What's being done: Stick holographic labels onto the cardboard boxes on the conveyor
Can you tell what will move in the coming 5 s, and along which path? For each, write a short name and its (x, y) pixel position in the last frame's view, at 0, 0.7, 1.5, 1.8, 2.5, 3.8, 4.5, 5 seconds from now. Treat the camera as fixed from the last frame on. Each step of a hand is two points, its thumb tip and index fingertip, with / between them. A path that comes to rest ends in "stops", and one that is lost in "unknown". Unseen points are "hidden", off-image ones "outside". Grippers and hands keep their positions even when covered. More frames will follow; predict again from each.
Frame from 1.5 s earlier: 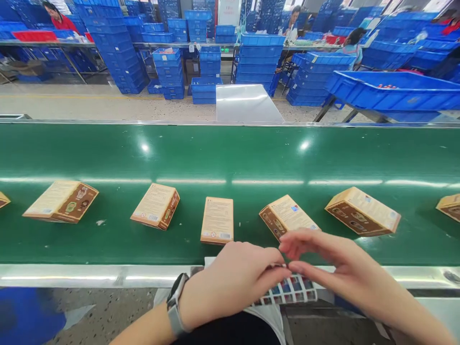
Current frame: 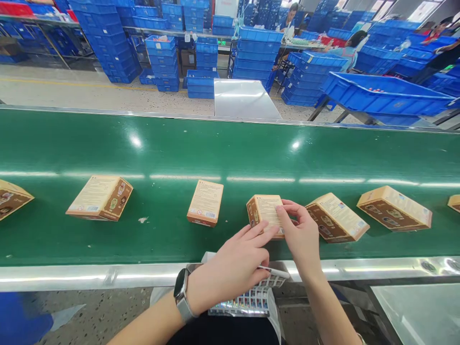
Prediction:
holographic label sheet: (248, 293) (252, 282) (243, 291) (243, 283) (257, 284) (243, 280) (247, 282) (263, 282)
tan and brown cardboard box: (266, 215) (389, 210) stops
tan and brown cardboard box: (206, 202) (206, 202) (206, 202) (258, 199) (273, 197) (371, 185) stops
tan and brown cardboard box: (101, 198) (101, 198) (101, 198) (101, 198) (101, 198) (101, 198) (101, 198) (260, 196)
small holographic label: hidden hidden (283, 203) (273, 187) hidden (328, 183) stops
left hand: (267, 275)/(264, 276) (267, 266)/(261, 259) (255, 267)/(250, 267) (261, 260)/(255, 260) (282, 260)/(274, 257) (246, 247)/(243, 258) (248, 244)/(243, 258) (278, 259)/(270, 264)
right hand: (278, 205)/(279, 210) (270, 254)/(262, 241) (282, 206)/(279, 209) (272, 186)/(269, 188) (285, 186)/(291, 186) (262, 242)/(263, 253) (266, 239)/(256, 247) (282, 184)/(280, 185)

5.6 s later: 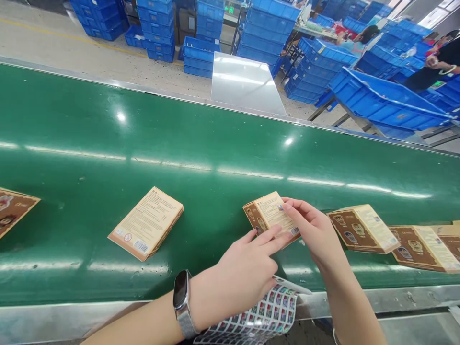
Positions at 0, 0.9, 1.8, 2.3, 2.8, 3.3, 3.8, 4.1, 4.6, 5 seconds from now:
holographic label sheet: (262, 314) (253, 319) (239, 329) (236, 319) (246, 318) (241, 317) (225, 315) (211, 326) (220, 312) (232, 313)
tan and brown cardboard box: (272, 218) (382, 248) stops
tan and brown cardboard box: (146, 223) (146, 223) (146, 223) (245, 214) (257, 212) (338, 222) stops
tan and brown cardboard box: (14, 209) (14, 209) (14, 209) (14, 209) (14, 209) (14, 209) (14, 209) (14, 209) (205, 224) (215, 228)
small holographic label: (282, 207) (357, 231) (357, 231) (357, 231) (357, 231) (357, 231) hidden hidden hidden hidden
small holographic label: hidden hidden (245, 188) (256, 200) (343, 208) stops
small holographic label: hidden hidden hidden hidden hidden hidden hidden (203, 202) (208, 217) (232, 218)
left hand: (278, 281)/(267, 283) (250, 285)/(242, 289) (231, 308)/(226, 312) (246, 292)/(239, 294) (262, 292)/(254, 295) (228, 281)/(230, 286) (207, 271)/(208, 282) (195, 302)/(196, 311) (210, 287)/(207, 294) (227, 288)/(222, 293)
right hand: (282, 203)/(282, 210) (268, 274)/(252, 258) (247, 206)/(245, 196) (254, 202)/(253, 207) (283, 202)/(288, 197) (254, 274)/(243, 262) (245, 257)/(239, 259) (219, 215)/(215, 195) (218, 202)/(222, 209) (234, 205)/(235, 210)

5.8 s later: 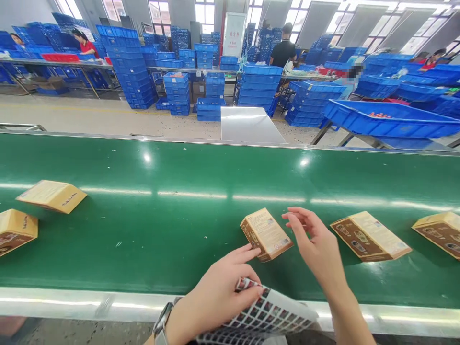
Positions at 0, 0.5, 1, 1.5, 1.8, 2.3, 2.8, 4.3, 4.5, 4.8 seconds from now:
holographic label sheet: (262, 314) (266, 303) (258, 320) (254, 305) (273, 310) (242, 320) (251, 315) (245, 308) (236, 302) (235, 297)
tan and brown cardboard box: (266, 235) (316, 241) (316, 241) (316, 241) (316, 241) (316, 241) (316, 241) hidden hidden hidden
left hand: (259, 290)/(261, 294) (241, 264)/(238, 270) (245, 287)/(246, 270) (254, 292)/(263, 276) (253, 303)/(266, 289) (240, 272)/(253, 281) (240, 270)/(245, 277) (235, 278)/(228, 291) (231, 272)/(211, 288) (227, 268)/(210, 287)
right hand: (287, 217)/(283, 214) (278, 272)/(272, 269) (259, 274)/(258, 288) (287, 275)/(282, 272) (295, 282)/(291, 278) (277, 271)/(275, 272) (257, 275)/(253, 281) (246, 269)/(245, 270) (242, 264)/(240, 271) (240, 260)/(239, 266)

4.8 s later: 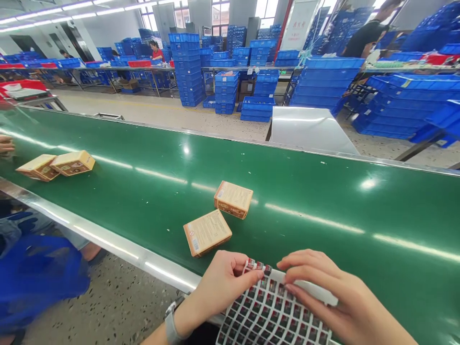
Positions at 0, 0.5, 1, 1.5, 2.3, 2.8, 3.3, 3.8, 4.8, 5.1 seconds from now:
holographic label sheet: (277, 309) (268, 329) outside outside outside outside (312, 343) outside outside outside
tan and brown cardboard box: (234, 199) (256, 205) (320, 275) (345, 283) (385, 294) outside stops
tan and brown cardboard box: (207, 233) (207, 233) (207, 233) (207, 233) (207, 233) (287, 246) (312, 253) (333, 263) (381, 280) (420, 293)
small holographic label: hidden (262, 177) (340, 212) (361, 261) outside outside outside outside outside hidden
left hand: (269, 274)/(246, 286) (270, 326)/(274, 325) outside outside outside outside (311, 306)/(287, 321) (328, 320)/(320, 327) (367, 320)/(345, 322) (337, 296)/(307, 302)
right hand: (288, 273)/(283, 278) (264, 219)/(263, 180) (332, 256)/(330, 216) (346, 258)/(341, 271) (389, 261)/(403, 262) (313, 262)/(309, 234) (326, 310)/(310, 305) (340, 237)/(329, 241) (402, 246)/(399, 249) (345, 297)/(333, 287)

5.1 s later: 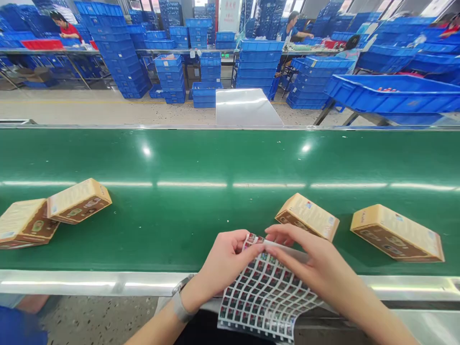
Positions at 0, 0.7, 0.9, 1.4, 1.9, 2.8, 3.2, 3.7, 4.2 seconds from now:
holographic label sheet: (266, 292) (241, 280) (240, 273) (140, 237) (174, 285) (207, 295) (215, 301) (231, 301) outside
tan and brown cardboard box: (79, 201) (79, 201) (79, 201) (123, 195) (152, 222) (190, 223) (205, 222) (283, 233) (283, 233)
tan and brown cardboard box: (27, 224) (27, 224) (27, 224) (27, 224) (27, 224) (27, 224) (27, 224) (27, 224) (163, 244)
small holographic label: hidden hidden hidden (261, 207) (242, 208) (199, 210) (231, 213) (284, 218) (284, 218)
left hand: (268, 243)/(252, 257) (236, 245)/(229, 265) (230, 247)/(222, 267) (122, 197)/(125, 205) (159, 236)/(157, 259) (215, 254)/(212, 283) (229, 256)/(226, 286) (226, 264)/(220, 293) outside
right hand: (271, 242)/(268, 237) (247, 245)/(242, 246) (257, 246)/(253, 246) (268, 219)/(264, 209) unknown

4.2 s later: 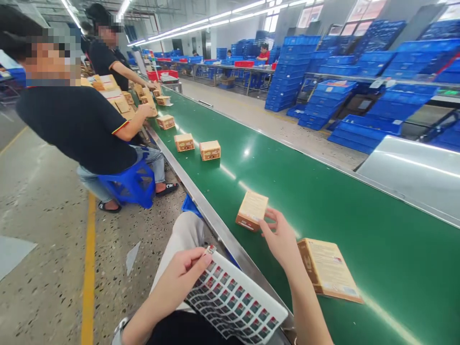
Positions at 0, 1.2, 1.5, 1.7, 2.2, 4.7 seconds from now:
holographic label sheet: (236, 302) (243, 295) (254, 304) (213, 269) (229, 275) hidden
tan and brown cardboard box: (252, 211) (275, 236) (275, 236) (289, 246) (303, 263) outside
tan and brown cardboard box: (210, 150) (210, 150) (210, 150) (210, 150) (210, 150) (273, 203)
small holographic label: hidden hidden (319, 261) (314, 253) (321, 271) hidden
left hand: (218, 252)/(201, 273) (244, 277)/(225, 287) (255, 306)/(246, 309) (274, 317)/(266, 311) (298, 338)/(284, 330) unknown
right hand: (259, 218)/(262, 210) (255, 276)/(249, 278) (323, 262)/(319, 261) (316, 249)/(309, 252) (326, 264)/(319, 268) (274, 213)/(305, 192)

